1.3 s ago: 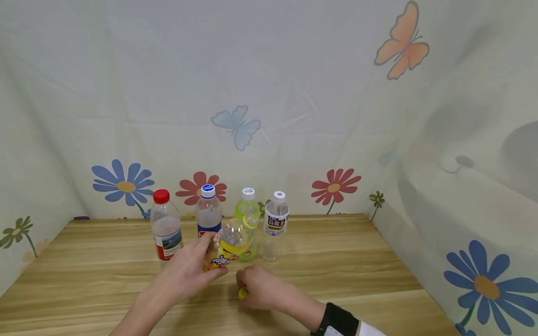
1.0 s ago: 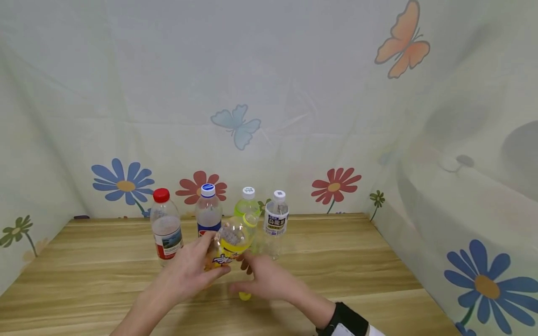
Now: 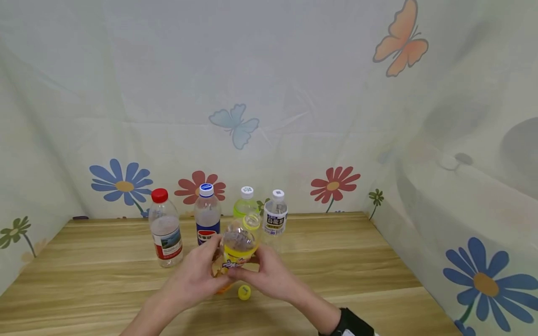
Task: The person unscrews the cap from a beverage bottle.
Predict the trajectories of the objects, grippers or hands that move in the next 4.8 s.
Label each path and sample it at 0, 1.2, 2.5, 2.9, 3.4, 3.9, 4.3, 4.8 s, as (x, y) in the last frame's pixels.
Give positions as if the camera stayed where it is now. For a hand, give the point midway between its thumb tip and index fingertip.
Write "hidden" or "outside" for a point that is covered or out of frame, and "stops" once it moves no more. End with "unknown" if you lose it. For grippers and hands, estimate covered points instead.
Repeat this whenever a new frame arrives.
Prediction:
yellow-label iced tea bottle: (235, 254) (270, 245) (305, 231) (305, 230) (306, 225) stops
left hand: (241, 254) (238, 251) (223, 232) (217, 226) (213, 221) (211, 217) (211, 215) (211, 210)
right hand: (234, 254) (271, 244) (305, 229) (304, 227) (306, 223) (310, 221) (318, 214) (320, 206)

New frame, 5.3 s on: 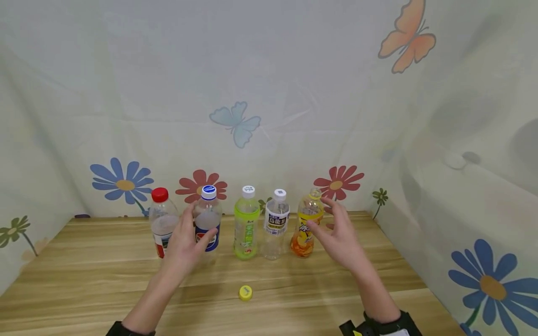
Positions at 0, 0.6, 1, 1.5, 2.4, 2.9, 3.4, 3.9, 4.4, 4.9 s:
blue-label Pepsi bottle: (207, 227) (210, 232) (215, 241) (226, 251) (236, 262) (236, 263) (235, 265) (234, 267) (234, 269) (232, 271)
white and blue Pepsi cap: (208, 191) (221, 196) (235, 207) (252, 221) (271, 238) (270, 238) (270, 243) (269, 245) (268, 247) (267, 252)
left hand: (213, 214) (220, 220) (227, 227) (240, 239) (251, 253) (248, 255) (248, 259) (248, 260) (248, 262) (246, 267)
right hand: (317, 208) (309, 213) (292, 225) (279, 231) (269, 237) (270, 236) (270, 243) (270, 245) (269, 248) (268, 252)

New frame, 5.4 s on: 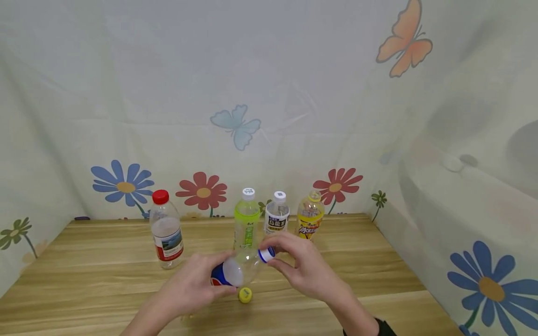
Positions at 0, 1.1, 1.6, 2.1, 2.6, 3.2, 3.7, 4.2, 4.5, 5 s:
right hand: (268, 254) (270, 241) (268, 248) (268, 251) (267, 247) (266, 251) (267, 255) (266, 249) (268, 248) (268, 254)

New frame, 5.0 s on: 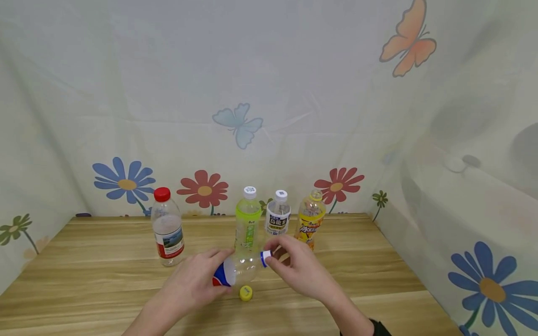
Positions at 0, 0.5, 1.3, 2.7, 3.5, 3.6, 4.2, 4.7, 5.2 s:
blue-label Pepsi bottle: (229, 273) (229, 273) (228, 272) (225, 269) (222, 266) stops
white and blue Pepsi cap: (267, 256) (268, 257) (268, 258) (272, 251) (269, 272) (269, 275) (265, 284) (265, 289) (265, 290)
right hand: (270, 252) (268, 252) (270, 250) (274, 249) (269, 270) (268, 273) (266, 283) (266, 287) (269, 289)

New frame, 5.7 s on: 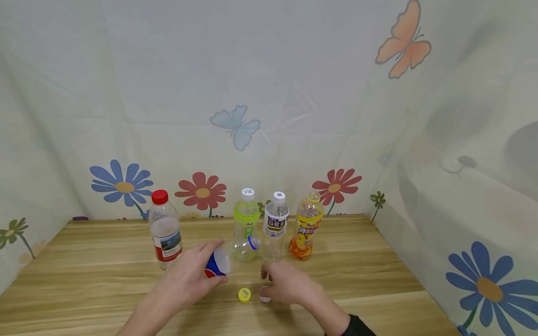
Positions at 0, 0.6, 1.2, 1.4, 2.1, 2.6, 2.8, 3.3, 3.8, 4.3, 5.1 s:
blue-label Pepsi bottle: (219, 261) (214, 249) (209, 241) (207, 237) (206, 232) (205, 227) stops
left hand: (232, 256) (225, 245) (220, 234) (218, 230) (214, 222) (212, 217) (212, 215) (210, 215) (209, 218) (213, 223) (220, 232)
right hand: (267, 283) (270, 275) (274, 269) (274, 269) (276, 268) (276, 268) (276, 267) (280, 253) (284, 233) (286, 214) (281, 211)

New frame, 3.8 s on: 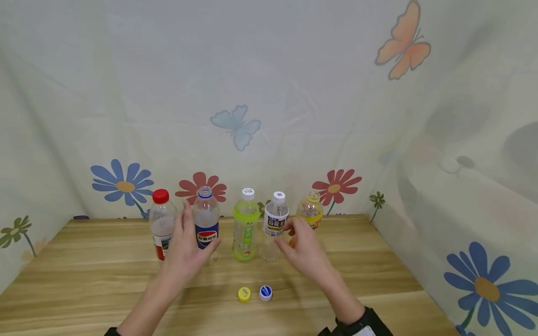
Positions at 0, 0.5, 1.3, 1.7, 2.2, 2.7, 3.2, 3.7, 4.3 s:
clear white-label water bottle: (275, 227) (275, 227) (273, 228) (274, 231) (276, 234) (267, 240) (255, 249) (250, 254) (247, 258)
left hand: (210, 218) (213, 222) (220, 231) (222, 232) (228, 235) (238, 242) (251, 248) (253, 250) (251, 256)
right hand: (284, 232) (286, 214) (281, 211) (282, 214) (285, 216) (279, 223) (269, 233) (266, 236) (272, 231)

